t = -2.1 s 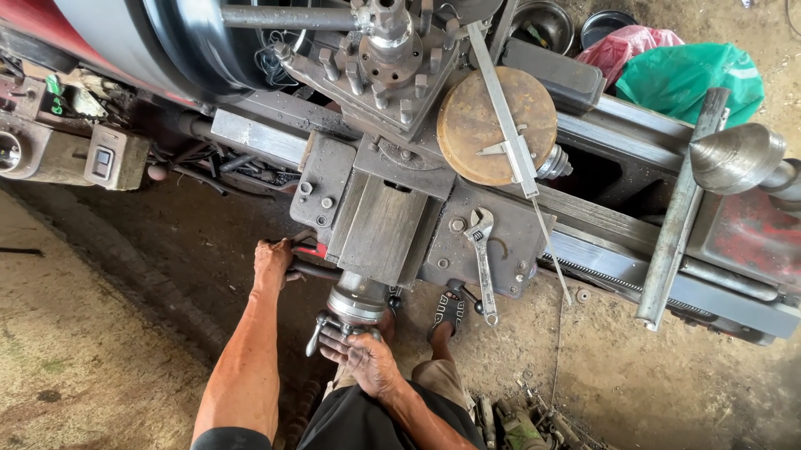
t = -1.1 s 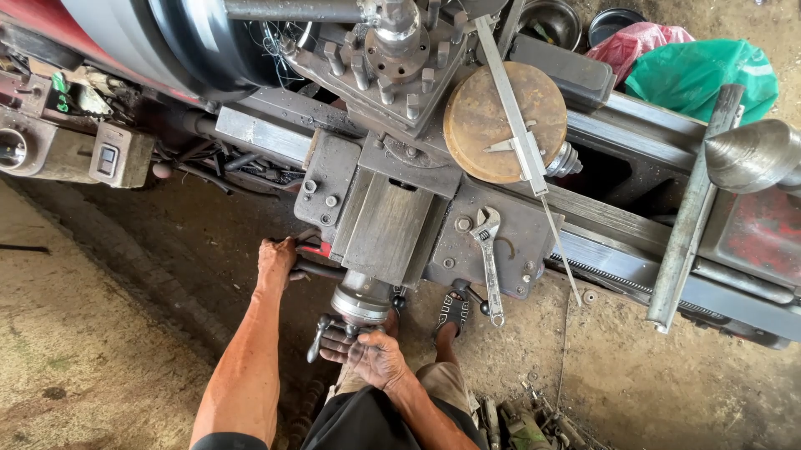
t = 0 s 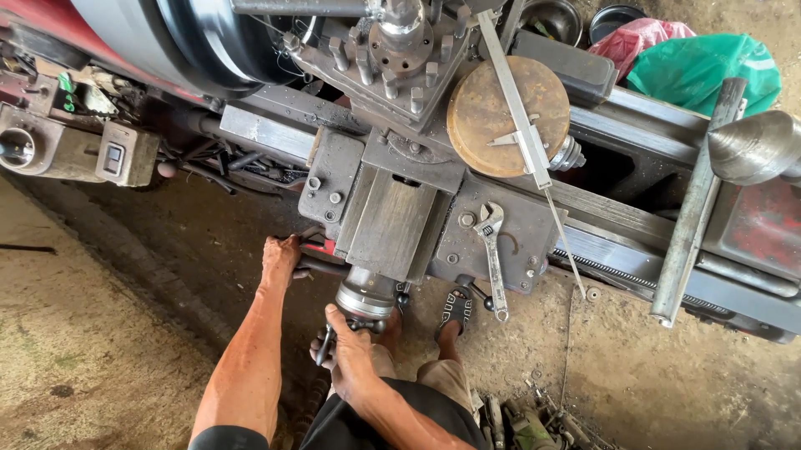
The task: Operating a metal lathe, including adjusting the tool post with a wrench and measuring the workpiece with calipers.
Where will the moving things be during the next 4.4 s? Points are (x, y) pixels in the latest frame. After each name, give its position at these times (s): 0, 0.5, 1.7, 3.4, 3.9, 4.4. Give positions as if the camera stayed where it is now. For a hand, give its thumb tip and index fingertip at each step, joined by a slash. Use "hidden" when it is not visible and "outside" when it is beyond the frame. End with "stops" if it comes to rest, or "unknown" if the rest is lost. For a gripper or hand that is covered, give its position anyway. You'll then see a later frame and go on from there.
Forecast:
left hand: (293, 237)/(286, 247) (299, 262)/(298, 246) (345, 324)/(358, 310) (374, 337)/(333, 310) (377, 335)/(332, 317) (375, 331)/(329, 317)
right hand: (328, 307)/(333, 321) (326, 313)/(334, 322) (348, 337)/(346, 335) unknown

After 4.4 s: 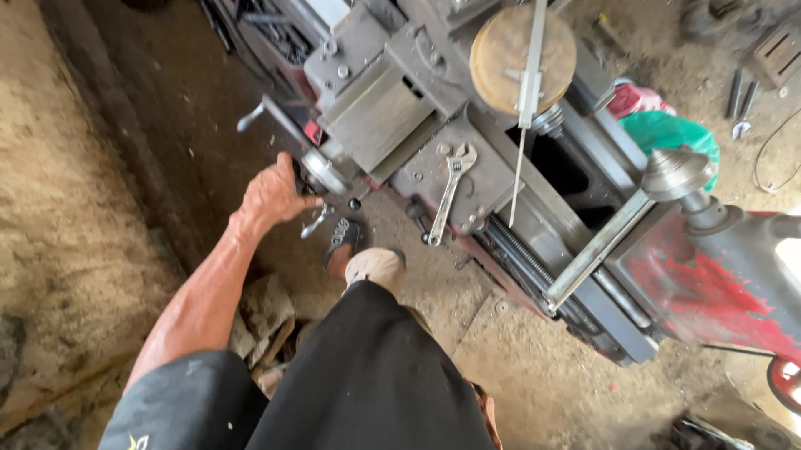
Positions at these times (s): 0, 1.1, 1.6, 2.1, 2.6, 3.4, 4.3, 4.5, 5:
left hand: (323, 203)/(287, 172) (318, 203)/(294, 181) (316, 203)/(294, 183) (308, 202)/(296, 183) (274, 104)/(277, 94) (301, 105)/(268, 97) (279, 128)/(271, 126) (284, 116)/(263, 115) (276, 129)/(273, 131)

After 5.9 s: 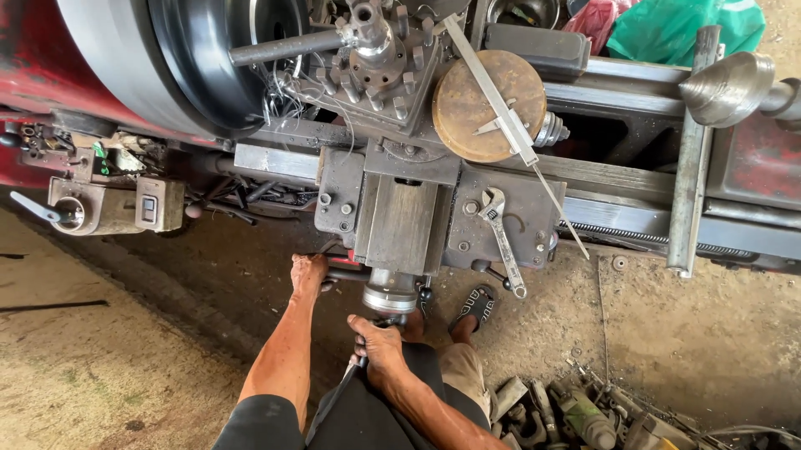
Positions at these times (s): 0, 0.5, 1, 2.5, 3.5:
left hand: (317, 261)/(318, 265) (319, 268)/(320, 264) (317, 261)/(311, 263) (302, 339)/(311, 320) (318, 334)/(312, 344)
right hand: (349, 318)/(352, 324) (355, 330)/(370, 338) (363, 335)/(379, 339) (387, 348)/(383, 337) (400, 344)/(381, 336)

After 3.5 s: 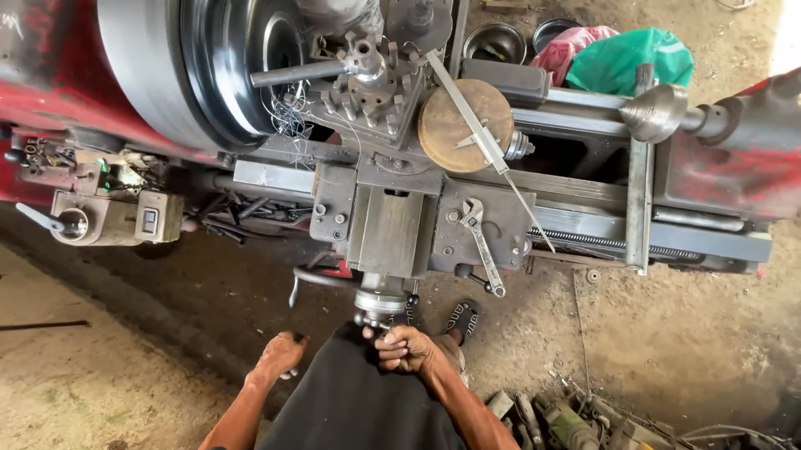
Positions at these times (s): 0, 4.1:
left hand: (309, 339)/(303, 350) (391, 327)/(360, 324)
right hand: (387, 343)/(370, 337) (634, 330)/(626, 334)

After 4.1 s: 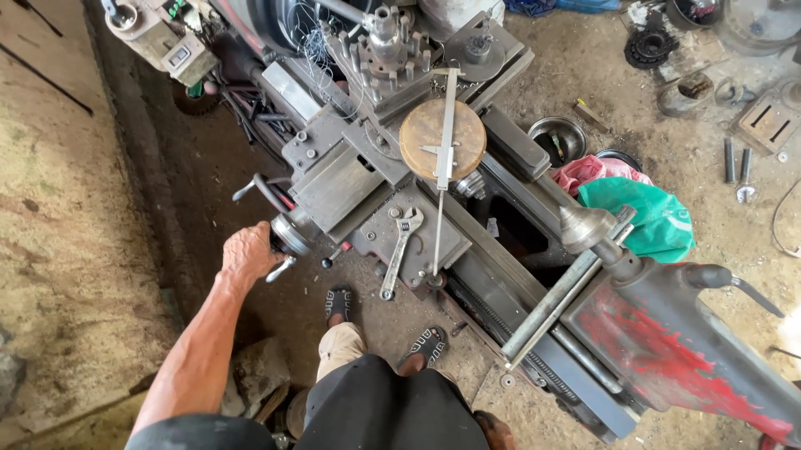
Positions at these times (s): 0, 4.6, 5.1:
right hand: (477, 413)/(471, 415) outside unknown

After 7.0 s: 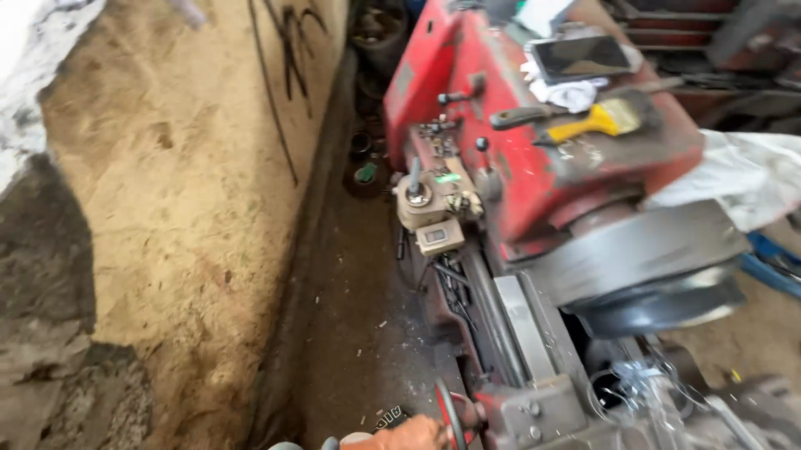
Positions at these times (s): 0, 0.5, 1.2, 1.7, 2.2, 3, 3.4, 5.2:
silver adjustable wrench: outside outside outside outside outside outside (631, 436) (571, 446)
dark carriage handwheel with red spokes: (451, 415) (454, 423) (478, 424) outside outside outside outside (443, 412)
tangle of curly metal shavings: (641, 385) (641, 385) (641, 385) (641, 385) (641, 385) (652, 353) hidden hidden
left hand: (452, 422)/(443, 432) (423, 397)/(424, 399) (444, 435)/(427, 427) outside outside (621, 420)/(598, 433) (585, 415)/(560, 411) (416, 401)/(410, 401)

